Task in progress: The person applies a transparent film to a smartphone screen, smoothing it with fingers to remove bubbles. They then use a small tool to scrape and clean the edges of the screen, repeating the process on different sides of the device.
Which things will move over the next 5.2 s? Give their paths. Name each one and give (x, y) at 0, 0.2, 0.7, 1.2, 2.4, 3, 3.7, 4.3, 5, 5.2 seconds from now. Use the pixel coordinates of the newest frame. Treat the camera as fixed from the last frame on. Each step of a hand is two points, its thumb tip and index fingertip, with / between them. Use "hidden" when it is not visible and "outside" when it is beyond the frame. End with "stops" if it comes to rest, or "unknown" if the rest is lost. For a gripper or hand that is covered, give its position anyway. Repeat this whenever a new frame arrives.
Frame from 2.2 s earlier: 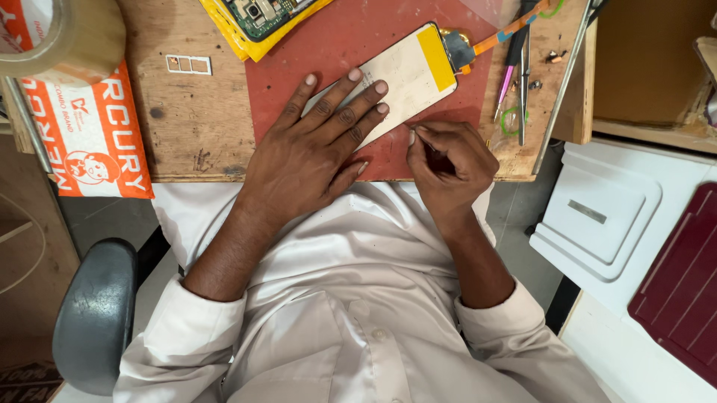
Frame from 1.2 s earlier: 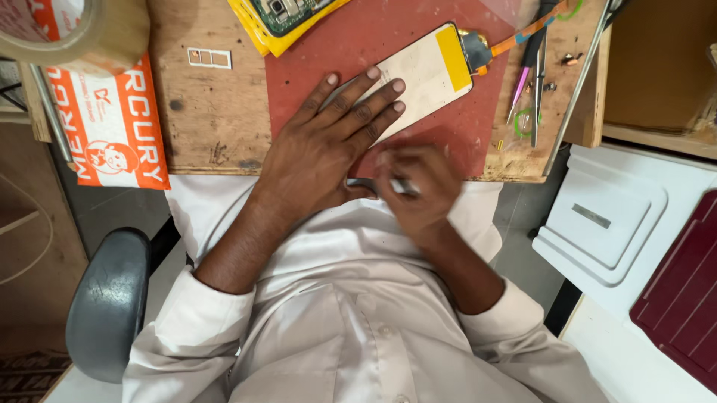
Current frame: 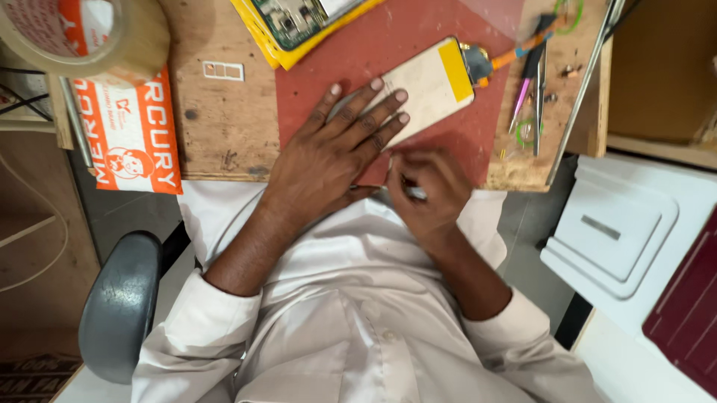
small thin metal scraping blade: (403, 179) (409, 176) (429, 160) hidden (450, 138) (453, 139) (457, 139) (458, 140) (483, 131) (487, 123)
left hand: (376, 195)/(404, 116) (377, 195)/(404, 115) (374, 196)/(404, 115) (379, 189)/(390, 87) (417, 196)/(425, 111) stops
right hand: (408, 152)/(416, 162) (412, 145)/(421, 157) (414, 145)/(425, 151) (377, 189)/(380, 171) (443, 132)/(452, 131) (443, 132)/(454, 134) (446, 127)/(458, 129) (453, 127)/(463, 128) (467, 119)/(477, 121) (473, 113)/(484, 114)

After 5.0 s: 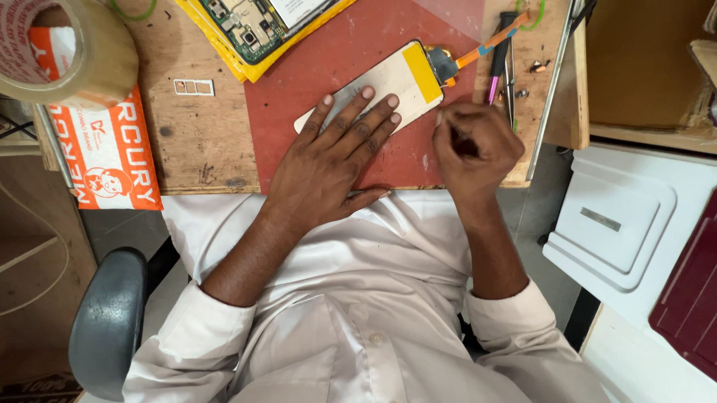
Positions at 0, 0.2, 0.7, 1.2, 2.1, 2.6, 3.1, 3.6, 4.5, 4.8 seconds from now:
small thin metal scraping blade: (455, 129) (459, 120) (455, 123) (454, 123) (437, 140) (432, 139) (440, 130) (424, 143) (412, 183) (408, 196)
left hand: (392, 194)/(393, 114) (392, 195)/(392, 115) (392, 193)/(392, 115) (392, 193)/(392, 114) (391, 194)/(392, 115) (392, 193)/(393, 115) (394, 193)/(393, 115) (395, 193)/(395, 115) (391, 191)/(394, 114) (383, 150)/(368, 79)
right hand: (439, 117)/(447, 120) (445, 112)/(455, 112) (447, 112)/(455, 115) (444, 116)/(450, 117) (432, 123)/(439, 127) (420, 129)/(430, 129) (423, 127)/(431, 124) (415, 133)/(424, 133) (423, 156)/(427, 152) (414, 168)/(412, 176)

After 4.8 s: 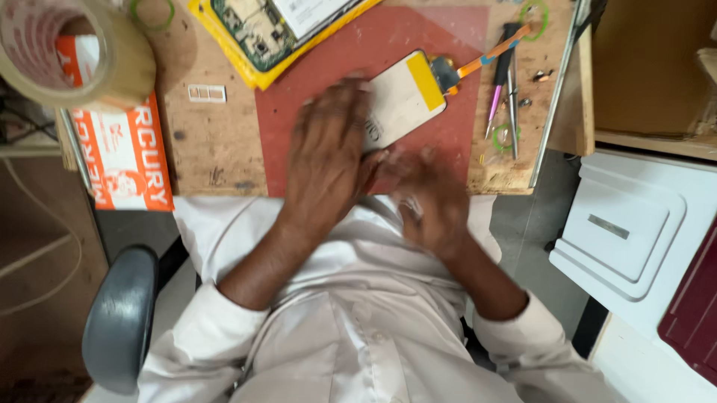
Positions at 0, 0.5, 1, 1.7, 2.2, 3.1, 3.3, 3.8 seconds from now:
phone display panel with yellow tape and orange flex cable: (378, 110) (361, 95) (237, 205) (364, 114) (365, 117) stops
small thin metal scraping blade: (408, 201) (546, 158) (482, 164) (408, 188) (368, 202) (355, 196) stops
left hand: (384, 157)/(368, 89) (338, 132)/(297, 86) (247, 207)/(210, 194) (336, 235)/(341, 210) (324, 207)/(312, 145) stops
right hand: (414, 174)/(412, 181) (531, 160)/(563, 149) (477, 205)/(485, 154) (460, 76)/(452, 62) (353, 190)/(355, 185) (344, 180)/(349, 184) (338, 185)/(341, 184) (338, 181)/(341, 181)

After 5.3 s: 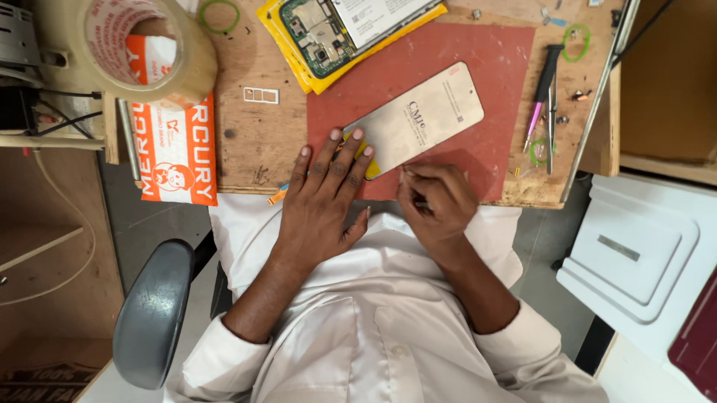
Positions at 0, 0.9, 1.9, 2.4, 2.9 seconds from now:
small thin metal scraping blade: (416, 187) (440, 164) (450, 166) (462, 162) (488, 143)
left hand: (368, 210)/(367, 148) (407, 192)/(412, 136) stops
right hand: (408, 168)/(421, 176) (431, 158)/(439, 157) (434, 153)/(447, 161) (449, 143)/(460, 153) (478, 131)/(487, 136)

